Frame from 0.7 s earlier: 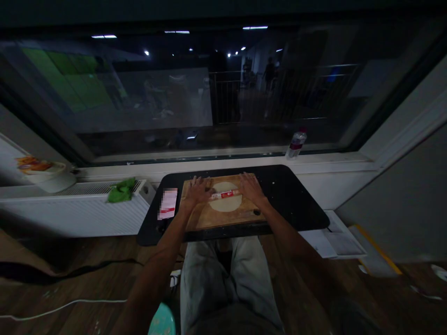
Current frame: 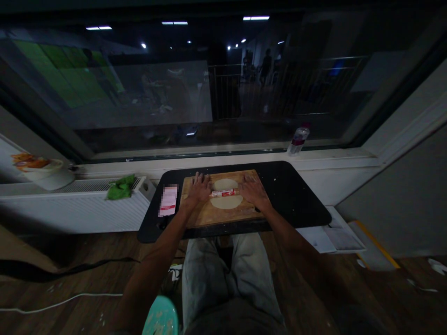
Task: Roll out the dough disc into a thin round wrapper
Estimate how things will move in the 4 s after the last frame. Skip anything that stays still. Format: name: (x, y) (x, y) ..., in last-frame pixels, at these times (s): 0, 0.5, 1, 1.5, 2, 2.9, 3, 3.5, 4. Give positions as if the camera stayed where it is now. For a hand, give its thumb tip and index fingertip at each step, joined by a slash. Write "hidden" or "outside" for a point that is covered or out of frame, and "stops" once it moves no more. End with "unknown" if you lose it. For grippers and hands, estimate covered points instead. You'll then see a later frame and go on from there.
wooden rolling pin with red and white label: (225, 193) (226, 199) (225, 203) (224, 194) (227, 197) (223, 187) (224, 189) (222, 186) (224, 193)
left hand: (210, 182)/(210, 176) (209, 194)/(210, 186) (209, 199)/(210, 189) (210, 191)/(207, 181) (211, 189)/(209, 180) (208, 173)/(204, 168) (209, 175)/(205, 170) (208, 172)/(206, 168) (212, 184)/(208, 177)

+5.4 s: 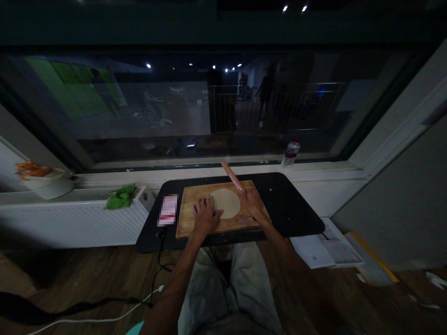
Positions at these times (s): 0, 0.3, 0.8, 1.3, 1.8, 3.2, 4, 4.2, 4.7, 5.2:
wooden rolling pin with red and white label: (235, 181) (233, 183) (231, 187) (221, 192) (220, 198) (220, 214) (219, 203) (218, 199) (219, 201) (220, 207)
flat round dough disc: (224, 203) (223, 203) (219, 204) (215, 201) (221, 202) stops
left hand: (219, 209)/(209, 195) (216, 208)/(208, 195) (213, 216)/(202, 197) (205, 203)/(199, 190) (197, 193)/(196, 190) (204, 215)/(205, 206) (203, 198)/(204, 191) (204, 193)/(204, 185) (204, 194)/(204, 185) (205, 190)/(202, 183)
right hand: (243, 189)/(242, 192) (241, 189)/(238, 195) (237, 195)/(235, 200) (230, 203)/(227, 204) (237, 202)/(232, 198) (238, 214)/(235, 201) (231, 192)/(231, 186) (229, 187)/(230, 179) (232, 194)/(232, 184) (229, 211)/(234, 199)

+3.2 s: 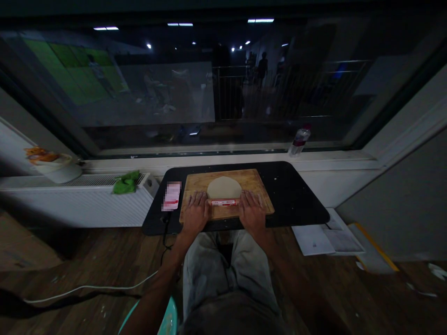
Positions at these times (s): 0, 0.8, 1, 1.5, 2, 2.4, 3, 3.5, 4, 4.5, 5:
wooden rolling pin with red and white label: (223, 202) (222, 191) (222, 187) (223, 189) (223, 195) (225, 195) (224, 188) (226, 197) (225, 205) (226, 202) (223, 186)
left hand: (207, 202)/(209, 193) (206, 186)/(208, 179) (207, 181)/(207, 173) (207, 182)/(207, 173) (208, 178)/(206, 171) (213, 177)/(213, 171) (211, 183)/(209, 177) (212, 197)/(213, 191) (209, 210)/(213, 201) (211, 203)/(212, 194) (210, 176)/(208, 168)
right hand: (241, 202)/(239, 189) (234, 180)/(235, 174) (232, 175)/(234, 168) (236, 183)/(235, 172) (232, 199)/(237, 188) (231, 201)/(236, 191) (233, 175)/(236, 167) (241, 193)/(241, 183) (244, 209)/(242, 195) (242, 198)/(240, 188) (233, 173)/(234, 164)

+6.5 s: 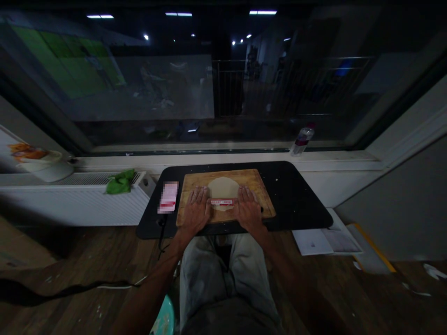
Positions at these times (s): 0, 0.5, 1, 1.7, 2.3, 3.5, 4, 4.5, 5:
wooden rolling pin with red and white label: (222, 202) (222, 199) (221, 189) (220, 188) (219, 193) (236, 171) (239, 174) (241, 173) (250, 169)
left hand: (208, 200)/(207, 188) (208, 197)/(207, 186) (208, 179)/(205, 172) (209, 174)/(206, 167) (210, 177)/(208, 168) (216, 182)/(211, 170) (220, 184)/(215, 182) (229, 178)/(228, 175) (251, 196)/(251, 188)
right hand: (236, 199)/(238, 186) (235, 195)/(236, 182) (230, 177)/(230, 166) (230, 174)/(232, 165) (226, 193)/(235, 184) (245, 187)/(244, 182) (247, 187)/(245, 183) (249, 188)/(245, 186) (254, 183)/(251, 180)

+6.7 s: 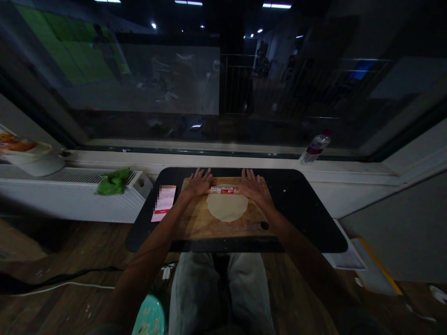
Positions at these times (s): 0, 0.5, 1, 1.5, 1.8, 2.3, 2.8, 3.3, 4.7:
wooden rolling pin with red and white label: (224, 190) (223, 195) (224, 197) (223, 190) (223, 194) (224, 200) (225, 207) (220, 214) (228, 201)
left hand: (211, 182)/(212, 176) (210, 180)/(209, 172) (215, 180)/(214, 175) (210, 182)/(211, 177) (208, 184)/(207, 174) (207, 193)/(208, 183) (206, 206)/(209, 192) (203, 217)/(206, 201) (222, 215)/(219, 200)
right hand: (238, 180)/(241, 169) (236, 196)/(243, 188) (235, 202)/(242, 192) (240, 182)/(241, 170) (241, 187)/(241, 175) (241, 198)/(242, 186) (241, 215)/(242, 199) (239, 230)/(240, 211) (240, 186)/(239, 176)

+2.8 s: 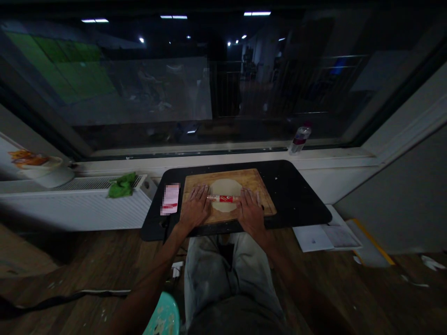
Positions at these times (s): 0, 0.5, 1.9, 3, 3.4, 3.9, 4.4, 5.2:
wooden rolling pin with red and white label: (224, 198) (221, 204) (227, 194) (223, 194) (227, 197) (233, 199) (241, 203) (236, 197)
left hand: (208, 199)/(209, 186) (206, 207)/(207, 195) (222, 204)/(219, 193) (211, 199)/(211, 185) (215, 197)/(211, 185) (228, 206)/(223, 191) (241, 219)/(235, 200) (227, 200)/(224, 190)
right hand: (239, 203)/(239, 189) (239, 215)/(238, 200) (237, 179)/(235, 171) (223, 177)/(222, 166) (227, 179)/(225, 169) (237, 184)/(234, 174) (249, 191)/(244, 182) (241, 184)/(238, 176)

